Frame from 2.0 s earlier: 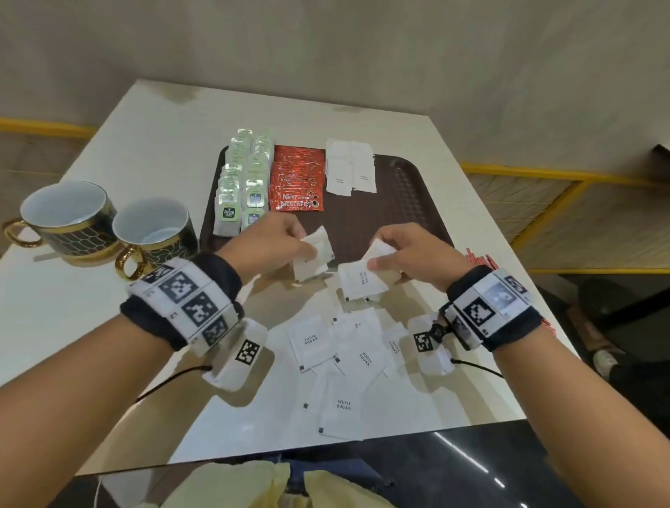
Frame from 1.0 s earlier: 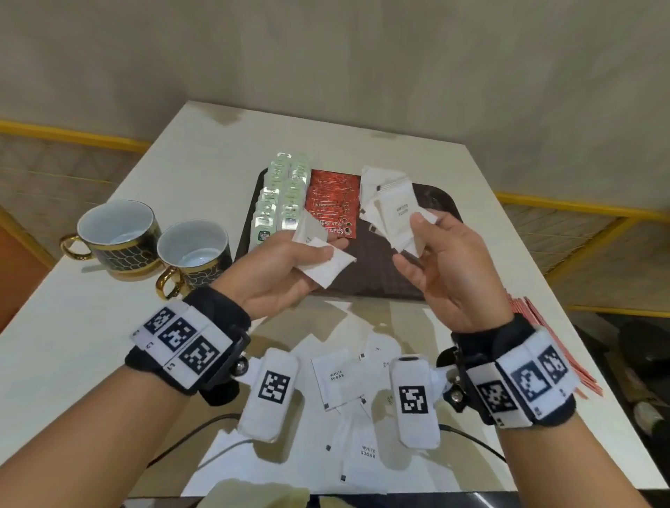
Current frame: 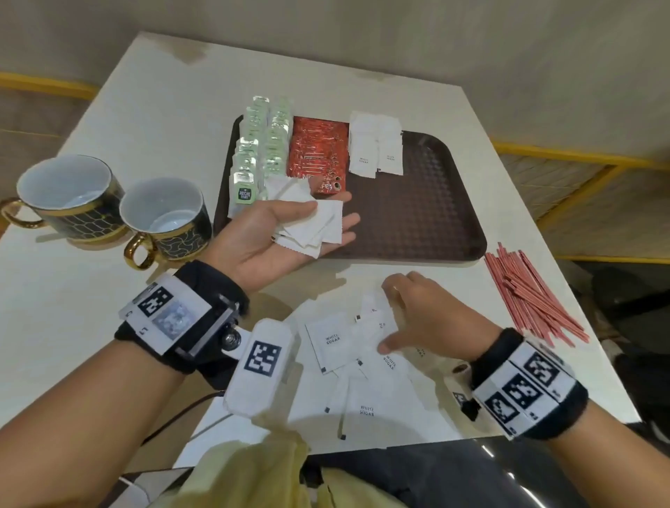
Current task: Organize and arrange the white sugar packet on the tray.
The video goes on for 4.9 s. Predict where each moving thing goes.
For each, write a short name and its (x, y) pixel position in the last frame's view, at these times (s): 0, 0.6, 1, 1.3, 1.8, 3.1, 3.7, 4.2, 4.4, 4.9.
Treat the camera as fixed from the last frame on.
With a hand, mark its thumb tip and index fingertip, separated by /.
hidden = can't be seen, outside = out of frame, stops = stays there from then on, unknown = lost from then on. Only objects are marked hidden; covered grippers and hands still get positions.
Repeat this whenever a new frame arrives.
stack of white sugar packets: (306, 218) (286, 229) (304, 237) (331, 252) (318, 237) (278, 199) (278, 198) (274, 203) (275, 206) (288, 207)
small bunch of white sugar packets: (377, 333) (382, 310) (386, 230) (341, 243) hidden hidden hidden hidden hidden hidden
white sugar packet: hidden hidden hidden hidden (345, 209) (409, 165) (405, 141) (367, 155) (392, 155) (391, 160)
left hand: (319, 211)/(332, 181) (302, 198)/(322, 182) (324, 198)/(338, 207) (350, 193)/(370, 203) (335, 212)/(356, 200) (299, 187)/(291, 162) (299, 185)/(291, 162) (297, 191)/(290, 169) (298, 193)/(289, 171) (303, 185)/(303, 171)
right hand: (373, 352)/(386, 302) (382, 294)/(390, 287) (395, 202)/(386, 197) (332, 217)/(340, 209) (347, 225)/(355, 206) (416, 164)/(412, 160) (407, 142)/(414, 130) (363, 164)/(371, 149) (386, 144)/(401, 136) (388, 174)/(402, 153)

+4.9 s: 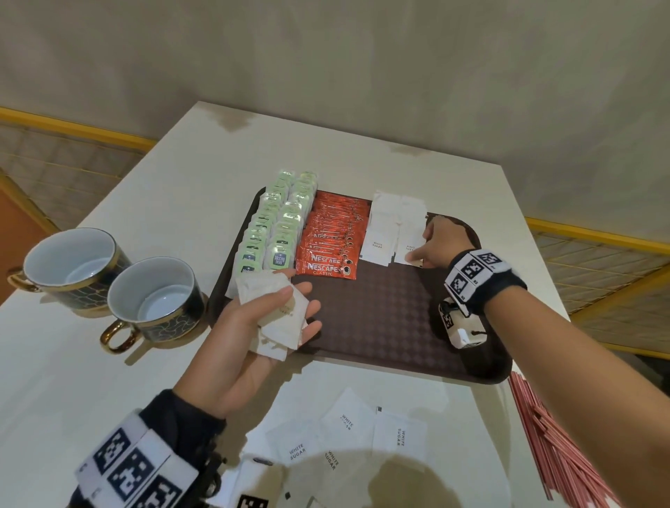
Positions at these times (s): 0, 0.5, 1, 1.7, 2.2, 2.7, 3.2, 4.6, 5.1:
stack of white sugar packets: (274, 311) (296, 293) (288, 301) (291, 322) (307, 320) (289, 312) (279, 317) (272, 304) (276, 309)
white sugar packet: hidden (327, 303) (362, 287) (349, 321) (343, 326) (430, 254) (426, 250) (372, 248) hidden
left hand: (291, 293)/(300, 269) (313, 281)/(323, 255) (312, 294)/(316, 260) (311, 294)/(319, 279) (331, 314)/(330, 286) (318, 292)/(320, 287) (305, 292)/(307, 286) (273, 286)/(301, 271) (301, 293)/(314, 273)
right hand: (406, 260)/(424, 238) (321, 315)/(343, 292) (378, 291)/(367, 290) (360, 314)/(350, 313) (349, 327)/(340, 313) (432, 262)/(438, 258) (425, 249)/(440, 252) (380, 253)/(373, 243) (303, 308)/(308, 287)

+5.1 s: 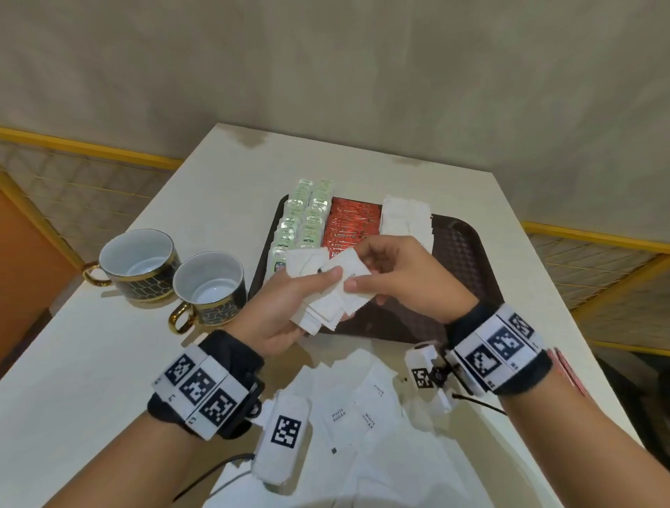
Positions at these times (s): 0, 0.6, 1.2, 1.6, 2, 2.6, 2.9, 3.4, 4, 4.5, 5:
stack of white sugar packets: (320, 287) (331, 301) (337, 298) (319, 295) (325, 290) (343, 288) (320, 284) (308, 288) (311, 298) (325, 289) (315, 300)
white sugar packets: (351, 278) (357, 297) (368, 293) (380, 291) (389, 284) (391, 274) (429, 248) (428, 230) (393, 247) (387, 251) hidden
left hand: (343, 271)/(349, 258) (336, 259)/(362, 269) (350, 279)/(364, 270) (353, 286)/(358, 281) (353, 287)/(351, 276) (376, 291)/(370, 279) (349, 284)/(352, 276) (334, 284)/(336, 273) (323, 298)/(329, 274) (342, 288)/(344, 266) (325, 285)/(339, 278)
right hand: (344, 284)/(346, 269) (359, 293)/(368, 285) (360, 289)/(355, 281) (388, 282)/(380, 277) (392, 279)/(396, 264) (397, 280)/(400, 270) (436, 249)/(434, 245) (434, 234)/(436, 222) (397, 252)/(404, 235) (394, 253)/(389, 248) (362, 284)/(366, 277)

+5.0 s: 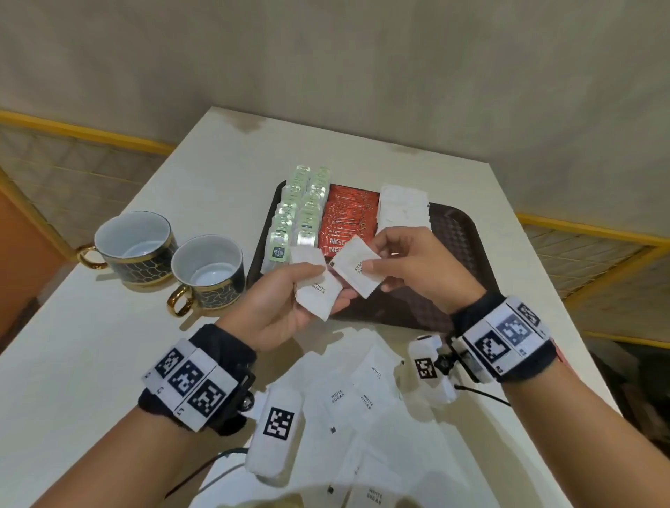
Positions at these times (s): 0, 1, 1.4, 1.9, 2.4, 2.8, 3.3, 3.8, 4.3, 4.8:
stack of white sugar packets: (315, 283) (339, 292) (345, 287) (320, 284) (310, 282) (298, 284) (295, 285) (292, 292) (314, 284) (348, 280)
white sugar packets: (358, 265) (382, 306) (392, 295) (432, 236) (432, 224) (386, 249) (390, 249) (387, 246) (385, 247) hidden
left hand: (325, 269)/(339, 261) (374, 305)/(378, 283) (375, 289)/(379, 278) (339, 273)/(350, 279) (329, 269)/(339, 275) (317, 267)/(329, 272) (314, 268)/(325, 273) (308, 274)/(320, 273) (320, 278)/(333, 269) (321, 258)/(354, 268)
right hand: (362, 267)/(366, 261) (368, 301)/(387, 282) (395, 295)/(398, 289) (438, 235)/(436, 230) (438, 225)/(442, 218) (389, 249)/(377, 235) (395, 242)/(381, 235) (391, 232)/(394, 223) (371, 242)/(375, 238) (375, 270)/(386, 265)

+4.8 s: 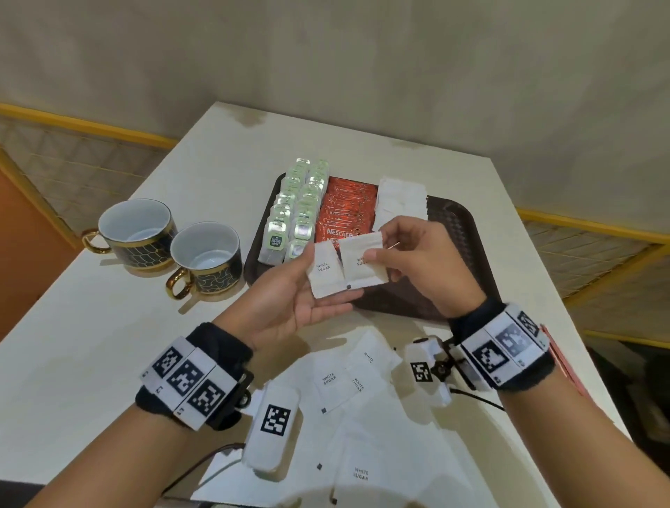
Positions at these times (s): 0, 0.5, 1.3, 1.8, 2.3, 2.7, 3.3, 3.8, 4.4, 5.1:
stack of white sugar packets: (340, 266) (351, 280) (423, 239) (416, 244) stops
stack of white sugar packets: (332, 381) (332, 381) (332, 381) (332, 381) (332, 381) (341, 377) (310, 344) (291, 308) (327, 345) (311, 299)
white sugar packet: (413, 370) (413, 370) (413, 370) (413, 370) (413, 370) (402, 365) (351, 378) (356, 352) (357, 339) hidden
small bunch of white sugar packets: (358, 471) (358, 471) (358, 471) (358, 471) (358, 471) (358, 471) (358, 471) (358, 471) (358, 471) (380, 349)
left hand: (313, 243)/(346, 254) (365, 278)/(377, 275) (327, 288)/(334, 271) (335, 290)/(345, 278) (363, 313)/(365, 307) (325, 377)/(336, 349) (305, 358)/(290, 344) (318, 289)/(320, 297) (342, 349)/(362, 333) (314, 298)/(329, 288)
right hand: (365, 256)/(376, 251) (361, 274)/(371, 265) (429, 233)/(427, 229) (424, 242)/(426, 233) (412, 249)/(425, 242) (403, 378)/(420, 365) (347, 397)/(348, 363) (357, 361)/(355, 330) (369, 356)/(391, 295) (389, 357)/(379, 344)

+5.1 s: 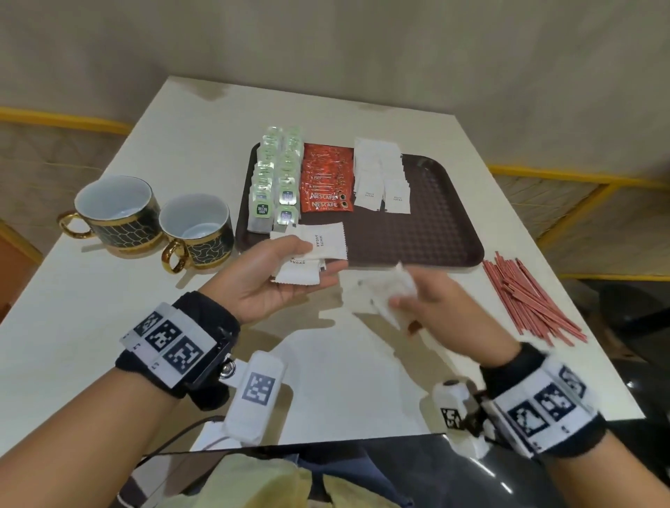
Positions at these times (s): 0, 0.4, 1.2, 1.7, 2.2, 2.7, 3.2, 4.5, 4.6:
stack of white sugar packets: (312, 251) (302, 239) (319, 212) (325, 230) (330, 223) (305, 217) (297, 218) (252, 214) (255, 216)
small bunch of white sugar packets: (381, 291) (350, 235) hidden hidden hidden hidden hidden hidden hidden
white sugar packet: hidden hidden (400, 214) (363, 219) (367, 229) (379, 196) (376, 186) (394, 195) (394, 196)
left hand: (314, 250)/(327, 241) (323, 215)/(337, 215) (330, 213)/(322, 197) (344, 218)/(345, 209) (346, 223)/(340, 211) (318, 212)/(317, 208) (312, 211)/(309, 209) (269, 205)/(270, 204) (272, 207)/(273, 205)
right hand: (391, 295)/(380, 286) (349, 239)/(354, 220) (413, 200)/(409, 191) (379, 205)/(381, 207) (378, 215)/(378, 217) (387, 187)/(388, 184) (382, 174)/(386, 170) (401, 205)/(405, 179) (400, 205)/(405, 176)

